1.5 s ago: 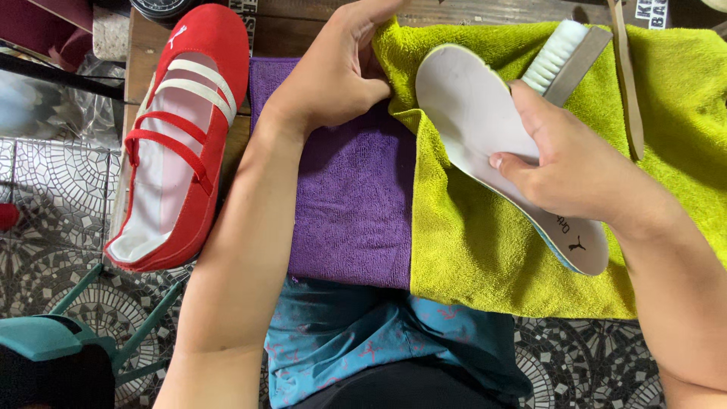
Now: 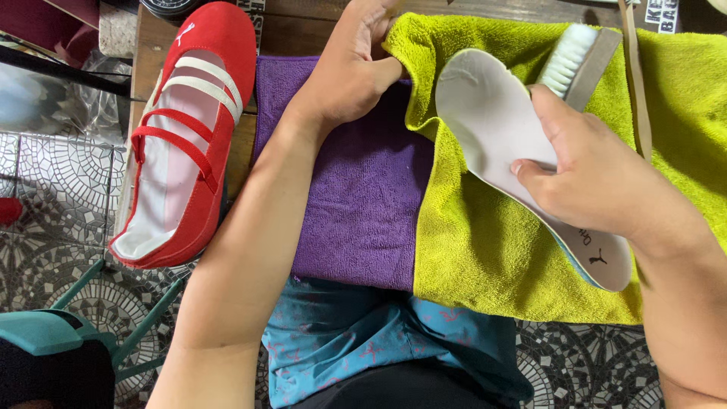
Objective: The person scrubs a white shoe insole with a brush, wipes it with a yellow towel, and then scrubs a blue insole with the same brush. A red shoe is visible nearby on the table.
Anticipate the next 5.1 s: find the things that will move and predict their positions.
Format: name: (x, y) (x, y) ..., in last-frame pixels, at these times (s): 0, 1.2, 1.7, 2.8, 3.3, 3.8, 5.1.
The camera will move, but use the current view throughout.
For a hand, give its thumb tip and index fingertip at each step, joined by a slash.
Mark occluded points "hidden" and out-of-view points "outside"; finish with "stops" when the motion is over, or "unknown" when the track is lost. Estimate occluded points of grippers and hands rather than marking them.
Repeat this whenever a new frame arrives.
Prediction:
insole with white top and blue underside: (527, 168) (526, 171) (520, 162) (522, 128) (517, 98) (502, 121) (501, 167)
left hand: (406, 65)/(437, 18) (467, 104)/(498, 74) (445, 76)/(485, 49) (417, 63)/(458, 6) (436, 62)/(435, 3) (430, 71)/(436, 35) (459, 73)/(451, 35)
right hand: (518, 165)/(536, 143) (509, 164)/(515, 142) (505, 155)/(518, 135) (513, 134)/(505, 69) (492, 132)/(541, 26) (500, 125)/(512, 62) (489, 145)/(480, 100)

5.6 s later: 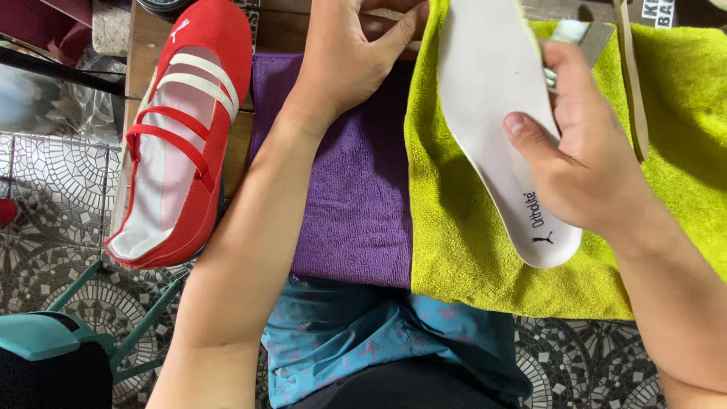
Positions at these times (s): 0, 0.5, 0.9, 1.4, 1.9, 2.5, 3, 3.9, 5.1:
insole with white top and blue underside: (507, 123) (499, 78) (494, 79) (509, 75) (514, 61) (553, 32) (579, 13) (471, 101) (473, 100)
left hand: (426, 13)/(425, 3) (453, 20)/outside (465, 45)/outside (474, 64)/(458, 1) (491, 83)/(456, 71) (492, 105)/(457, 81) (476, 114)/(463, 68) (411, 24)/(392, 19) (463, 72)/(427, 89)
right hand: (510, 117)/(516, 60) (504, 103)/outside (505, 91)/(507, 34) (490, 116)/(498, 117) (493, 93)/(507, 95) (540, 49)/(559, 64) (570, 24)/(582, 35) (538, 82)/outside (611, 114)/(586, 0)

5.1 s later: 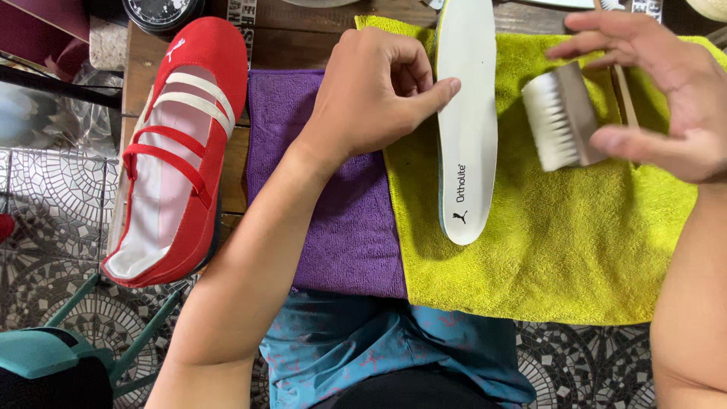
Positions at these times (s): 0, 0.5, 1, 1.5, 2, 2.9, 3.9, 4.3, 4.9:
insole with white top and blue underside: (467, 111) (461, 112) (459, 101) (456, 71) (423, 84) (374, 155) (308, 190) (306, 175) (471, 140)
left hand: (456, 84)/(421, 101) (449, 86)/(416, 99) (446, 72)/(420, 80) (431, 25)/(427, 39) (408, 20)/(403, 52) (357, 89)/(349, 124) (219, 270)/(169, 285) (337, 232)/(317, 218) (397, 197)/(394, 166)
right hand: (603, 124)/(576, 13) (522, 158)/(511, 35) (525, 131)/(520, 28) (574, 92)/(546, 11) (576, 92)/(548, 18) (569, 87)/(542, 26) (559, 85)/(535, 26) (562, 185)/(537, 57) (549, 194)/(540, 58)

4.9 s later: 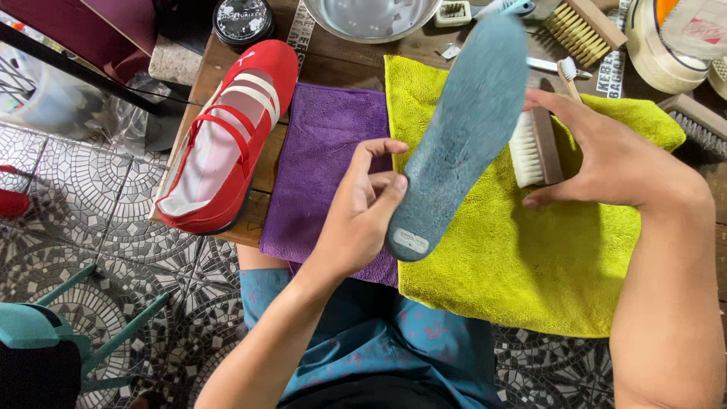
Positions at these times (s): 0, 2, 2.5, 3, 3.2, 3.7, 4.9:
insole with white top and blue underside: (462, 134) (436, 173) (431, 175) (432, 171) (434, 169) (433, 165) (439, 168)
wooden block brush with white bristles: (535, 147) outside outside (518, 34) (561, 61) (475, 115) (461, 120)
left hand: (403, 179)/(403, 156) (431, 94)/(456, 73) (424, 92)/(448, 83) (410, 93)/(424, 95) (408, 91)/(430, 81) (431, 94)/(440, 85) (441, 107)/(446, 90)
right hand: (526, 207)/(522, 101) (399, 34)/outside (421, 32)/outside unknown

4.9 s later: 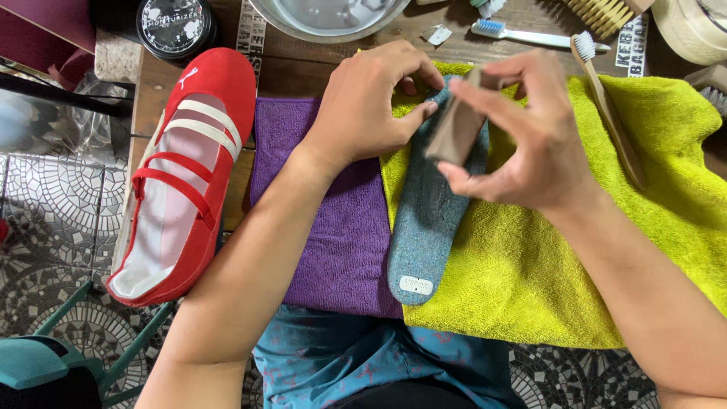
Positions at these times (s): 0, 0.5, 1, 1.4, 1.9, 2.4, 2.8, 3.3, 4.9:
wooden block brush with white bristles: (459, 117) (472, 111) (446, 171) (430, 181) (442, 128) (454, 111) (461, 99) (436, 139) outside
left hand: (435, 108)/(438, 89) (433, 106)/(439, 80) (432, 105)/(439, 72) (414, 96)/(437, 75) (415, 98)/(436, 77) (415, 97)/(434, 79) (415, 100)/(436, 77) (418, 101)/(434, 62) (415, 98)/(429, 70)
right hand: (438, 176)/(446, 97) (450, 159)/(464, 88) (436, 203)/(436, 124) (429, 230)/(418, 148) (425, 184)/(429, 111) (433, 160)/(446, 88) (442, 139)/(459, 66) (428, 187)/(429, 114) (331, 6)/outside

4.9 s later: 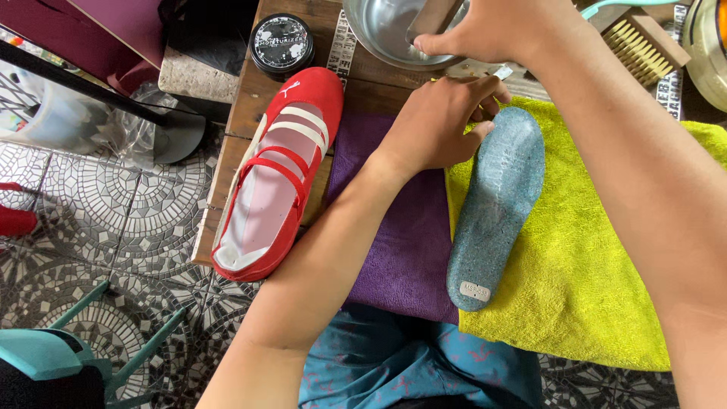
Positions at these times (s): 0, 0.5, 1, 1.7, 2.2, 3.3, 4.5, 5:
wooden block brush with white bristles: (435, 17) (469, 27) (506, 39) (554, 135) (523, 189) (532, 196) (529, 121) (517, 160)
left hand: (485, 126)/(502, 104) (482, 126)/(500, 109) (488, 129)/(502, 112) (499, 129)/(513, 113) (497, 130)/(510, 115) (498, 130)/(511, 117) (485, 130)/(518, 75) (490, 132)/(522, 76)

